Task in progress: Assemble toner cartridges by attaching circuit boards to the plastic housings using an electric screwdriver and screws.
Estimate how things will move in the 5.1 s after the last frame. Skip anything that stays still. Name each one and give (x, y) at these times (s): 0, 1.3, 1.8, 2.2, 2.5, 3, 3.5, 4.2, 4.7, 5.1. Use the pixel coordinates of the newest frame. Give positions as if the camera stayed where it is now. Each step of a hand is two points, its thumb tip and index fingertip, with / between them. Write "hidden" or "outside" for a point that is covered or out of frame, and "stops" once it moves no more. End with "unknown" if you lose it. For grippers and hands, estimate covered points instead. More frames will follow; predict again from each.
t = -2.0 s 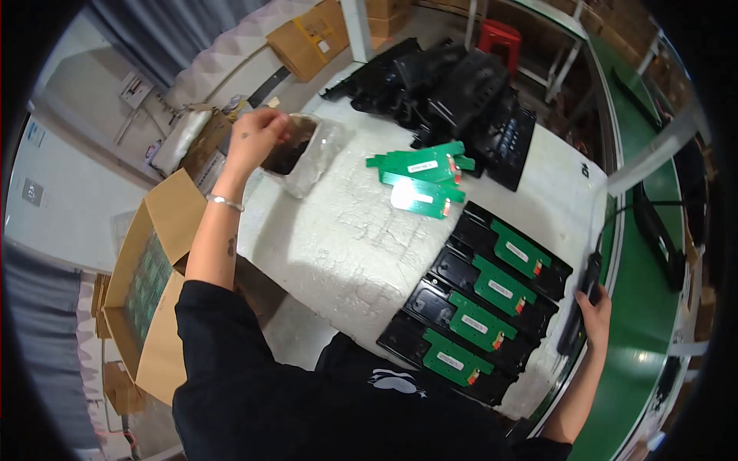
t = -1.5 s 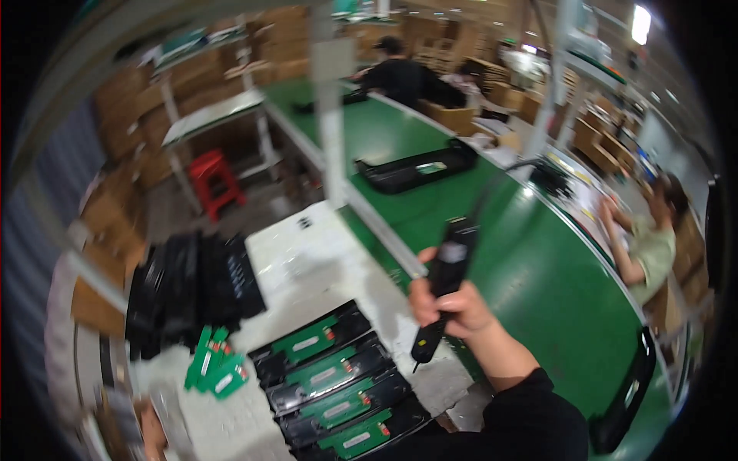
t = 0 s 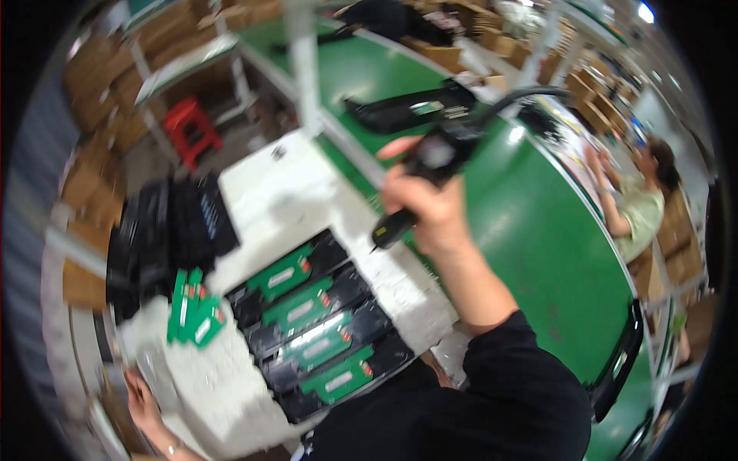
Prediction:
black electric screwdriver: (429, 171) (323, 255) (324, 263) (310, 263) (266, 219) (263, 215) (253, 223) (244, 205) (243, 205) (276, 244)
handful of small black screws: hidden (287, 317) (289, 317) (285, 313) (309, 318) (295, 309) (293, 312) (248, 297) (249, 298) (273, 309)
left hand: (126, 384)/(124, 370) (287, 294)/(298, 285) (285, 293)/(296, 292) (279, 293)/(296, 290) (297, 291)/(326, 290) (302, 295)/(315, 299) (303, 296)/(316, 294) (251, 283)/(257, 274) (253, 282)/(261, 274) (264, 284)/(276, 280)
right hand: (391, 183)/(388, 152) (342, 273)/(341, 212) (337, 286)/(333, 224) (311, 294)/(316, 235) (276, 208)/(253, 187) (262, 204)/(247, 189) (252, 221)/(240, 202) (238, 209)/(233, 204) (242, 207)/(231, 200) (262, 241)/(263, 194)

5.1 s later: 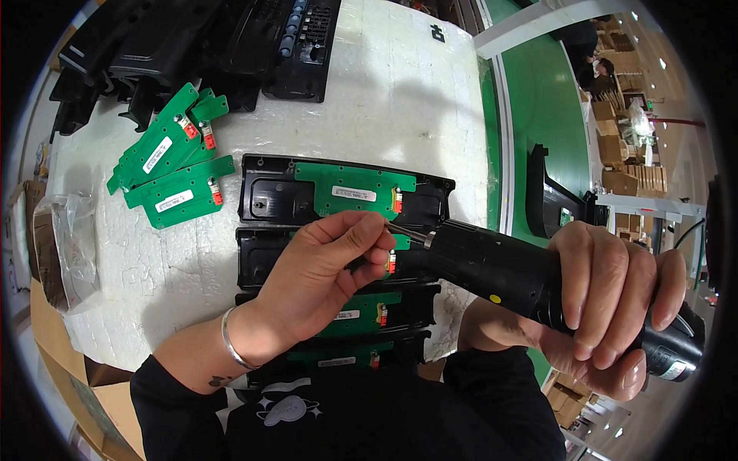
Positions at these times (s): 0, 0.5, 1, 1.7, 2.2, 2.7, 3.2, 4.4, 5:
black electric screwdriver: (553, 288) (551, 302) (494, 110) (451, 75) (526, 323) (440, 110) (378, 70) (514, 248) (474, 130)
handful of small black screws: (355, 264) (350, 261) (346, 286) (305, 254) (308, 271) (334, 275) (328, 267) (326, 273) (324, 273)
left hand: (367, 217)/(387, 222) (353, 210)/(368, 234) (351, 250)/(383, 256) (342, 248)/(358, 242) (308, 230)/(330, 223) (335, 234)/(374, 239) (361, 263)/(381, 262) (321, 223)/(364, 230) (355, 261)/(378, 273)
right hand: (626, 379)/(665, 315) (603, 386)/(650, 329) (460, 97)/(449, 53) (395, 68)/(391, 51) (586, 428)/(661, 347) (424, 92)/(405, 24) (304, 88)/(299, 54) (570, 271)/(602, 168) (450, 109)/(446, 76)

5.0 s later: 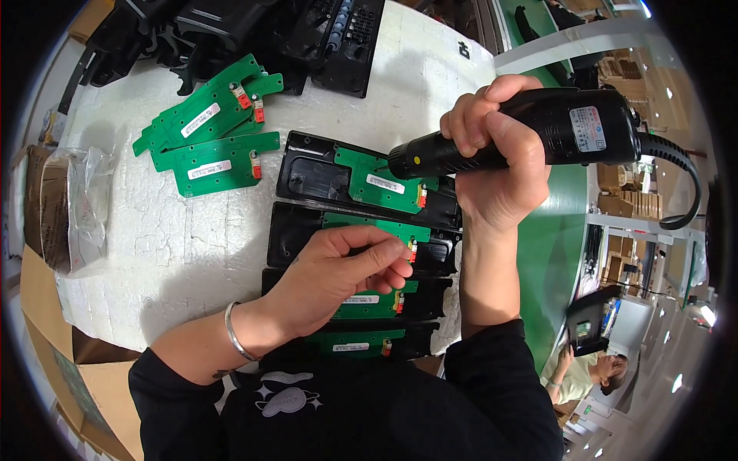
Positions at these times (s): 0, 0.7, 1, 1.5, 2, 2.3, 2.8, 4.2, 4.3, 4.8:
black electric screwdriver: (513, 136) (571, 229) (559, 290) (557, 298) (544, 171) (540, 152) (581, 256) (552, 163) (554, 163) (573, 334)
handful of small black screws: (360, 251) (356, 256) (358, 258) (371, 268) (377, 282) (363, 253) (371, 263) (382, 262) (384, 284) (383, 283)
left hand: (393, 241)/(410, 255) (368, 216)/(381, 217) (360, 217)/(379, 221) (372, 226)/(400, 238) (390, 250)/(409, 264) (392, 257)/(403, 253) (384, 231)/(399, 229) (405, 259)/(415, 257) (402, 257)/(412, 254) (390, 245)/(404, 251)
right hand: (497, 117)/(496, 92) (614, 246)/(627, 194) (607, 352)/(644, 300) (595, 348)/(631, 304) (538, 152)/(542, 129) (526, 133)/(522, 119) (611, 274)/(626, 232) (539, 146)/(537, 137) (540, 145)/(538, 135) (595, 394)/(627, 353)

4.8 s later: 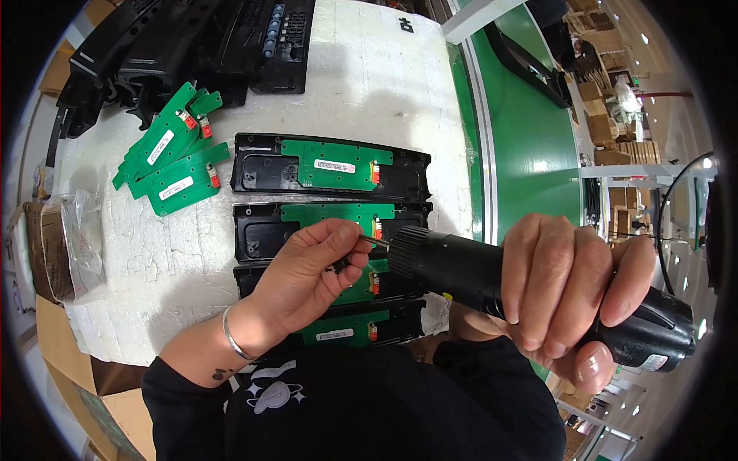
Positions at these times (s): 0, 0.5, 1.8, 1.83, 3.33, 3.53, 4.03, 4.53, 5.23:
black electric screwdriver: (533, 288) (522, 285) (538, 259) (534, 271) (457, 148) (512, 270) (485, 286) (420, 121) (446, 182)
handful of small black screws: (339, 264) (336, 260) (332, 256) (331, 256) (311, 267) (311, 257) (308, 264) (332, 276) (319, 273)
left hand: (338, 225)/(356, 229) (333, 220)/(356, 237) (339, 221)/(353, 221) (336, 221)/(351, 221) (325, 236)/(342, 228) (310, 221)/(330, 218) (300, 221)/(334, 227) (340, 244)/(369, 243) (349, 230)/(366, 226)
right hand: (578, 366)/(618, 306) (570, 348)/(605, 289) (589, 270)/(607, 215) (592, 306)/(619, 248) (449, 139)/(439, 94) (587, 334)/(631, 252) (552, 355)/(599, 283) (378, 115)/(383, 73) (514, 173)/(493, 94)

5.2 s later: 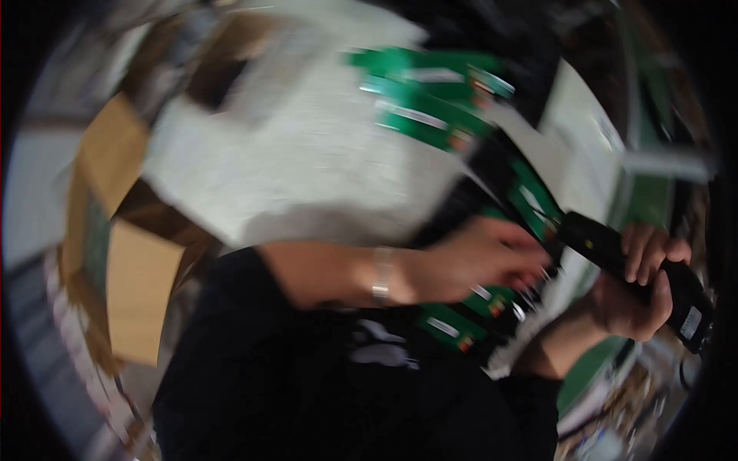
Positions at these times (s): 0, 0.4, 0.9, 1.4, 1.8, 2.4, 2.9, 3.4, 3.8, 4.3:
black electric screwdriver: (632, 267) (625, 351) (612, 353) (612, 283) (611, 282) (626, 310) (612, 360) (619, 260) (624, 242) (617, 362)
handful of small black screws: (494, 270) (492, 265) (496, 273) (475, 310) (469, 285) (472, 257) (485, 284) (479, 303) (474, 280) (482, 288)
left hand: (537, 254)/(539, 258) (517, 234)/(520, 245) (522, 238)/(522, 264) (494, 293)/(501, 308) (495, 300)/(499, 305) (496, 257)/(504, 259) (505, 254)/(519, 269) (495, 288)/(505, 301) (497, 294)/(504, 293) (501, 264)/(512, 266)
right hand: (660, 283)/(672, 244) (633, 407)/(662, 381) (615, 400)/(649, 376) (609, 280)/(623, 248) (597, 266)/(612, 236) (622, 326)/(649, 299) (614, 410)/(646, 388) (610, 243)/(624, 222) (602, 226)/(610, 205) (623, 410)/(652, 383)

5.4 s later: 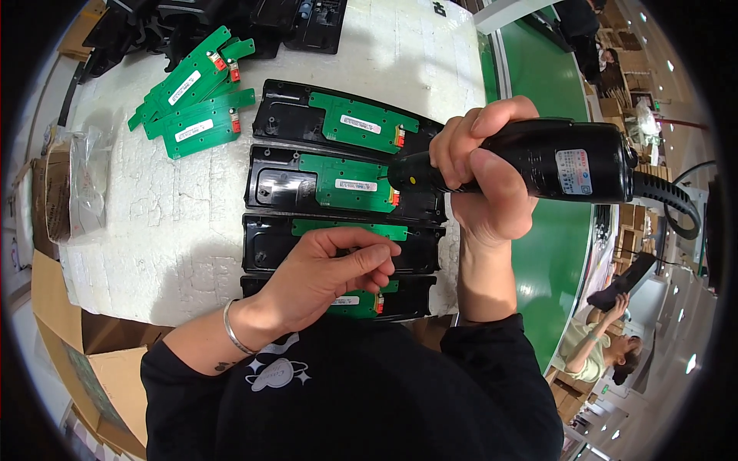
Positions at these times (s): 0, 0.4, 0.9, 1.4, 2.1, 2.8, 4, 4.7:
black electric screwdriver: (510, 161) (512, 164) (550, 300) (519, 151) (504, 117) (551, 307) (529, 231) (558, 302)
handful of small black screws: (346, 251) (342, 259) (359, 257) (363, 266) (346, 244) (362, 267) (346, 254) (373, 269)
left hand: (378, 250)/(395, 249) (355, 228)/(370, 224) (361, 214)/(382, 221) (370, 232)/(398, 235) (378, 243)/(388, 236) (366, 232)/(392, 236) (377, 252)/(390, 246) (382, 237)/(401, 246)
right hand: (473, 151)/(486, 119) (481, 155)/(489, 118) (588, 375)/(624, 330) (499, 137)/(506, 105) (464, 115)/(476, 89) (585, 374)/(621, 331) (497, 232)/(519, 195) (585, 356)/(615, 313)

